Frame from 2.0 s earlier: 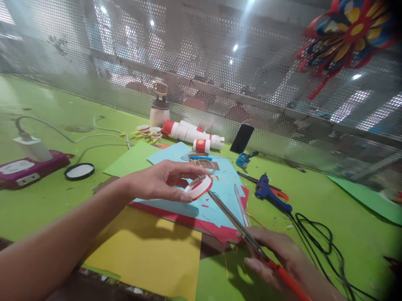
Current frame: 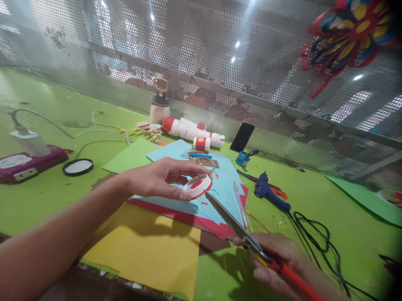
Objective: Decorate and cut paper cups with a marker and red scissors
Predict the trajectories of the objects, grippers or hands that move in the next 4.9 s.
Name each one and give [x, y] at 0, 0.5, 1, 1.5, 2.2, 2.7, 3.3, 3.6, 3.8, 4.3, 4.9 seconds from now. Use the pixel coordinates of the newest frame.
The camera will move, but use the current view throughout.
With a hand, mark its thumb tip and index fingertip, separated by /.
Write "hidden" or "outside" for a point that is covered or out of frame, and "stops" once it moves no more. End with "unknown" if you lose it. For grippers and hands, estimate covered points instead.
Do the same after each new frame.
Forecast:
left hand: [192, 199]/[214, 178] [194, 199]/[214, 178] [195, 197]/[214, 177] [196, 191]/[210, 174] [192, 200]/[212, 178] stops
right hand: [250, 274]/[238, 263] [249, 272]/[240, 263] [244, 268]/[233, 247] [243, 250]/[240, 252] [248, 250]/[237, 236] [249, 255]/[233, 241] [248, 261]/[249, 272] [247, 263]/[237, 259] [246, 262]/[232, 249] [248, 265]/[234, 250] [248, 265]/[236, 258]

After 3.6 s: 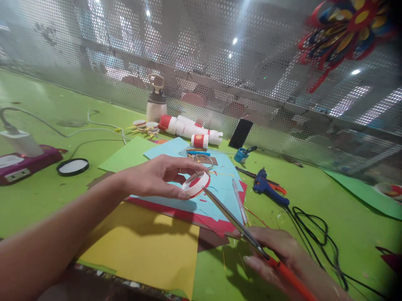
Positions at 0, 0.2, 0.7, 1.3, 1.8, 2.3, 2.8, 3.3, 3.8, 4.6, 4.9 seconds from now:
cut red and white paper cup base: [197, 184] [197, 185] [196, 185] [197, 185] [197, 186] [196, 185] [196, 178] [198, 173] [198, 177] stops
red-handled scissors: [257, 245] [257, 246] [257, 245] [258, 247] [259, 249] [259, 247] [255, 241] [250, 235] stops
left hand: [192, 197]/[211, 176] [192, 197]/[211, 177] [192, 197]/[211, 177] [190, 197]/[212, 178] [190, 200]/[212, 180] [192, 198]/[213, 176] [193, 191]/[209, 169] [196, 184]/[209, 164] [198, 189]/[209, 171] stops
right hand: [246, 259]/[236, 255] [245, 257]/[231, 246] [247, 260]/[233, 246] [247, 260]/[235, 254] [245, 259]/[248, 270] [245, 255]/[238, 253] [246, 250]/[230, 234] [242, 241]/[235, 242] [240, 246]/[227, 232] [241, 245]/[227, 230] [243, 246]/[232, 229]

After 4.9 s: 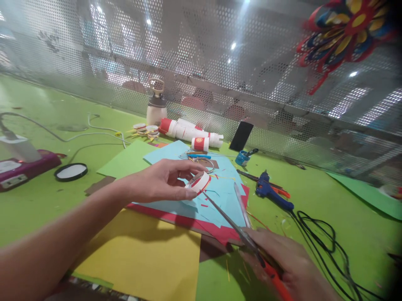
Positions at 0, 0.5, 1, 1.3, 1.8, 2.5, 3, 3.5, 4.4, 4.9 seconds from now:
cut red and white paper cup base: [199, 183] [199, 183] [197, 183] [196, 182] [193, 168] [195, 176] [194, 178] [196, 179] [190, 176] [191, 177]
red-handled scissors: [252, 246] [254, 250] [253, 246] [252, 240] [256, 231] [259, 236] [259, 239] [259, 239] [258, 241] [261, 242]
left hand: [198, 194]/[211, 176] [198, 196]/[208, 177] [196, 194]/[204, 176] [194, 195]/[202, 175] [196, 180]/[202, 156] [203, 189]/[198, 168] [203, 188]/[195, 170] [206, 189]/[197, 171] [204, 183]/[185, 170] [204, 184]/[187, 172]
right hand: [248, 254]/[235, 236] [249, 261]/[233, 236] [248, 251]/[238, 233] [249, 247]/[240, 226] [253, 234]/[241, 222] [248, 229]/[237, 220] [246, 231]/[237, 223] [245, 232]/[235, 222] [241, 232]/[236, 235] [243, 234]/[238, 235]

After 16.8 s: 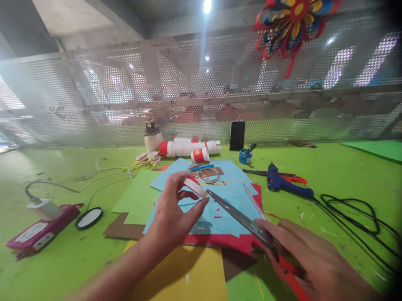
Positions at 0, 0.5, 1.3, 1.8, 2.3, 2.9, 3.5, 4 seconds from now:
cut red and white paper cup base: [196, 188] [199, 191] [201, 191] [203, 194] [202, 194] [201, 193] [203, 195] [204, 197]
left hand: [203, 199]/[194, 180] [204, 202]/[196, 181] [204, 203]/[199, 174] [207, 208]/[206, 180] [206, 206]/[202, 180] [203, 203]/[203, 176] [203, 204]/[205, 175] [206, 208]/[207, 176]

